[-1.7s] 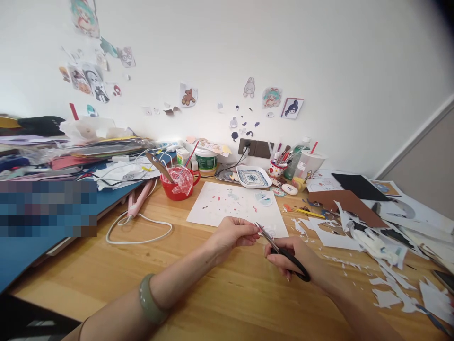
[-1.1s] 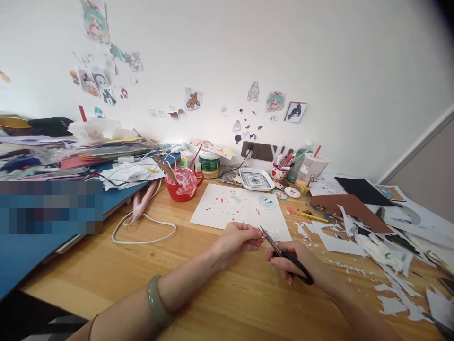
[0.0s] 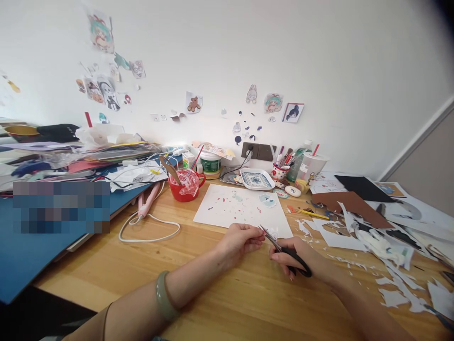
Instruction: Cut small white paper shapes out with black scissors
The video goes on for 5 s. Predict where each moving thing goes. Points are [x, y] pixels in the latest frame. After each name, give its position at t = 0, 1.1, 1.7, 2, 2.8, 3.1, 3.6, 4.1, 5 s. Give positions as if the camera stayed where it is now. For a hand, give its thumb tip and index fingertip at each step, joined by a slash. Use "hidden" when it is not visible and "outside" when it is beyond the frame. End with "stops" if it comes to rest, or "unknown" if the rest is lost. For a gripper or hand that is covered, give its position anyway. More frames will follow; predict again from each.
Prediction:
right hand: [271, 255]/[276, 263] [273, 254]/[272, 260] [273, 253]/[272, 257] [272, 252]/[272, 257] [274, 251]/[268, 255] [273, 253]/[268, 254] [274, 252]/[269, 256] [273, 248]/[269, 246] [273, 249]/[276, 250]

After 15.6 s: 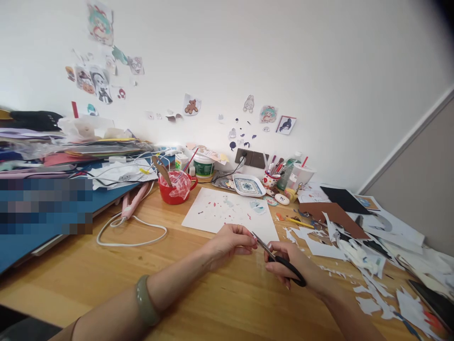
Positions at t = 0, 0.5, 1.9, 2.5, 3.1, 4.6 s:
left hand: [257, 244]/[254, 242] [257, 245]/[256, 243] [255, 238]/[252, 238] [256, 234]/[255, 234] [261, 240]/[259, 243] [260, 241]/[259, 241]

